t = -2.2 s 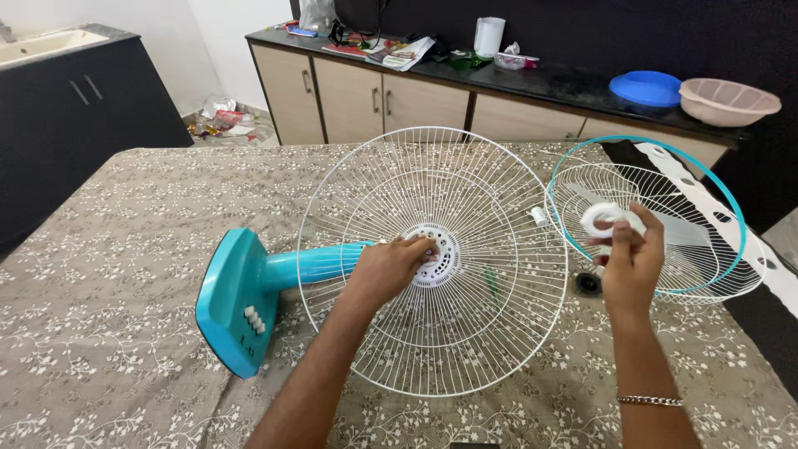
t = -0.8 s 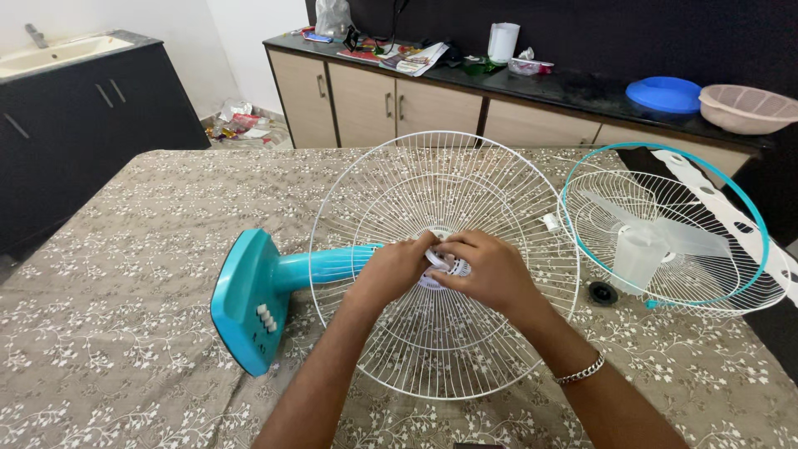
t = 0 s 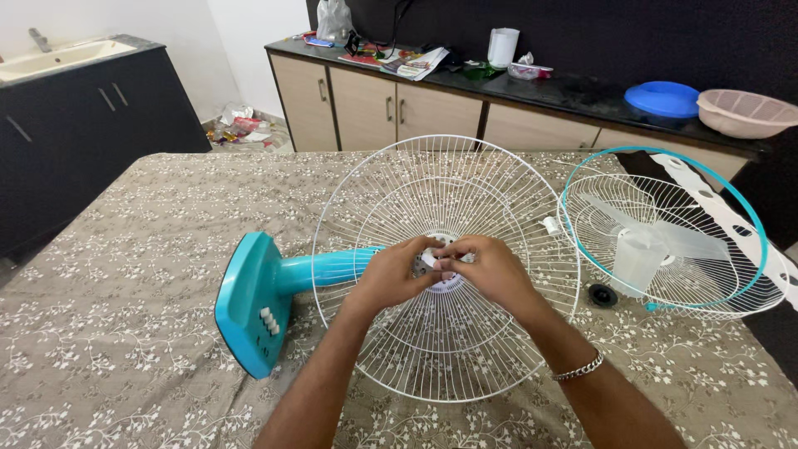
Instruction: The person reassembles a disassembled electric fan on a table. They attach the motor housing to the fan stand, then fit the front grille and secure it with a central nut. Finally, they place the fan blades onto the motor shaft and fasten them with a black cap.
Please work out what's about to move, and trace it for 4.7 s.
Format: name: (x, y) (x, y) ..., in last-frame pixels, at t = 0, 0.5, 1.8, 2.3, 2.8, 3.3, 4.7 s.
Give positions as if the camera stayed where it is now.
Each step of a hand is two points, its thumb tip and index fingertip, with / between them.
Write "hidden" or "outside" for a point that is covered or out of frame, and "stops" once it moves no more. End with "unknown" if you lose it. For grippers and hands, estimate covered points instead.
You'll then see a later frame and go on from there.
left hand: (448, 279)/(439, 243) (441, 273)/(434, 245) (450, 280)/(442, 243) (449, 282)/(443, 245) (442, 280)/(446, 245) (441, 255)/(444, 245) (441, 255)/(442, 247)
right hand: (440, 266)/(440, 261) (444, 260)/(441, 254) (551, 222)/(558, 203) (524, 211)/(530, 188) (451, 267)/(447, 242) (446, 269)/(445, 234) (440, 284)/(431, 233)

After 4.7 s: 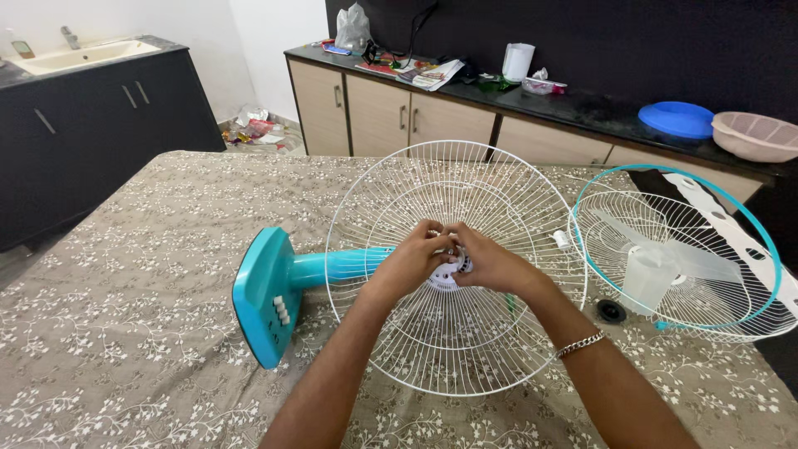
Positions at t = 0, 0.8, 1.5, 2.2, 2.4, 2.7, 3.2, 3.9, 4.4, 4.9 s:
right hand: (451, 287)/(443, 237) (454, 290)/(452, 244) (458, 281)/(458, 241) (458, 286)/(454, 249) (460, 283)/(454, 247) (459, 280)/(458, 245) (453, 287)/(473, 257) (459, 272)/(474, 229) (517, 240)/(571, 200) (457, 283)/(452, 242)

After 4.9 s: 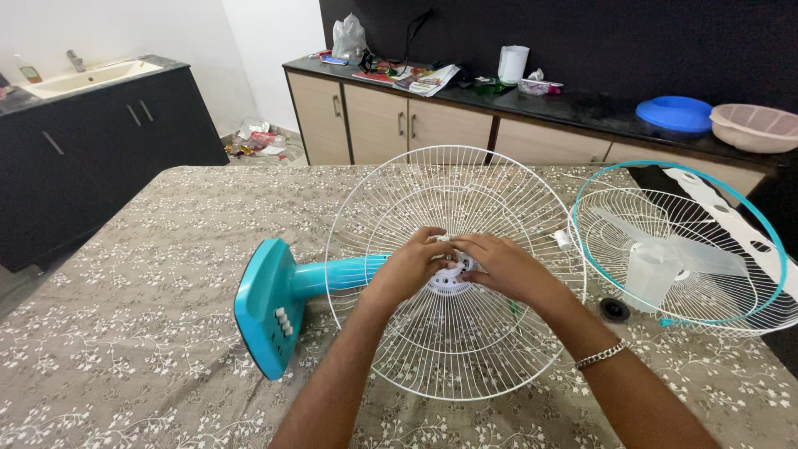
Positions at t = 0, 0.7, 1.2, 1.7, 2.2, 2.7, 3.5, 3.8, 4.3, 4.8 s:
right hand: (457, 285)/(450, 245) (444, 286)/(457, 238) (447, 281)/(451, 253) (449, 282)/(453, 252) (444, 283)/(454, 253) (445, 281)/(451, 253) (443, 282)/(457, 256) (441, 285)/(458, 259) (453, 288)/(472, 264) (451, 285)/(456, 249)

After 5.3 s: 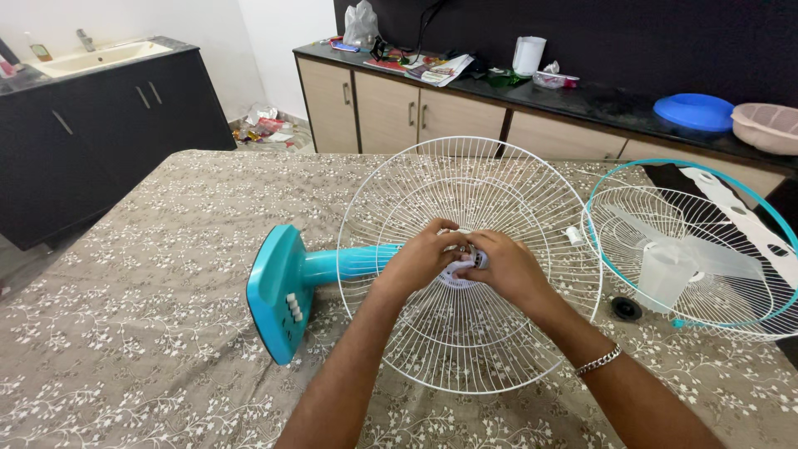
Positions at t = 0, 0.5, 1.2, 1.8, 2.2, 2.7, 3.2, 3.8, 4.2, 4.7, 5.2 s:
left hand: (462, 257)/(466, 245) (460, 258)/(464, 248) (463, 258)/(464, 248) (464, 259)/(463, 250) (464, 258)/(464, 249) (465, 258)/(464, 249) (464, 257)/(465, 250) (464, 286)/(467, 233) (459, 302)/(459, 228) stops
right hand: (454, 281)/(463, 242) (459, 275)/(468, 242) (458, 284)/(479, 248) (451, 283)/(475, 238) (455, 279)/(474, 242) (457, 292)/(471, 237) (477, 274)/(504, 229) (544, 249)/(592, 213) (541, 250)/(589, 211) (469, 283)/(470, 238) (462, 277)/(459, 241)

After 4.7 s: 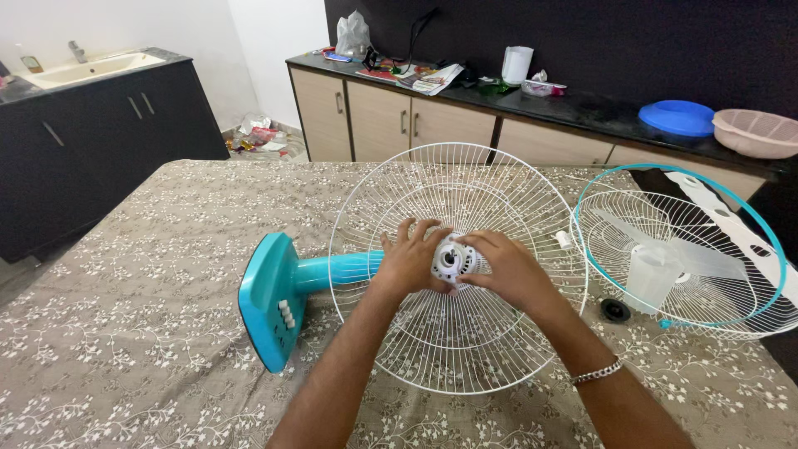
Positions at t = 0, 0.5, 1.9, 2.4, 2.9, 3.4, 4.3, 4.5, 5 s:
right hand: (460, 285)/(460, 241) (453, 280)/(451, 244) (450, 275)/(455, 246) (441, 274)/(459, 249) (451, 276)/(457, 247) (443, 275)/(448, 238) stops

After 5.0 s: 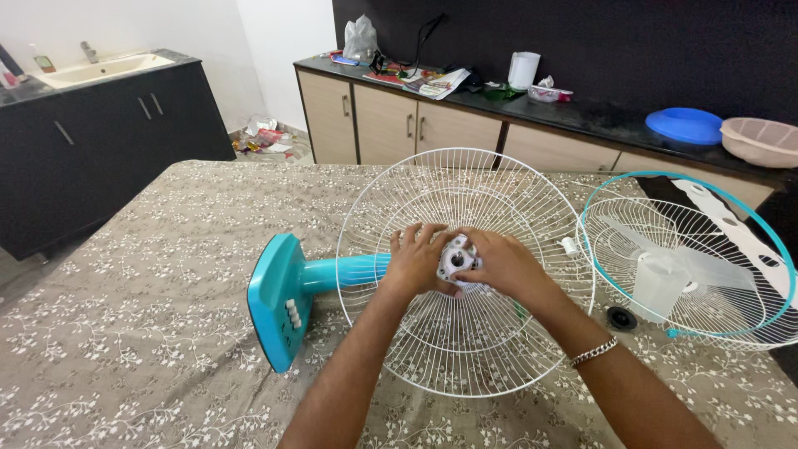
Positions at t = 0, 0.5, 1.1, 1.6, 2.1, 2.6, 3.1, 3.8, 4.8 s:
right hand: (450, 279)/(457, 233) (453, 286)/(461, 245) (458, 273)/(473, 258) (449, 278)/(462, 243) (453, 278)/(472, 252) (454, 279)/(461, 246) (459, 286)/(452, 254) (453, 281)/(471, 264) (445, 268)/(469, 253)

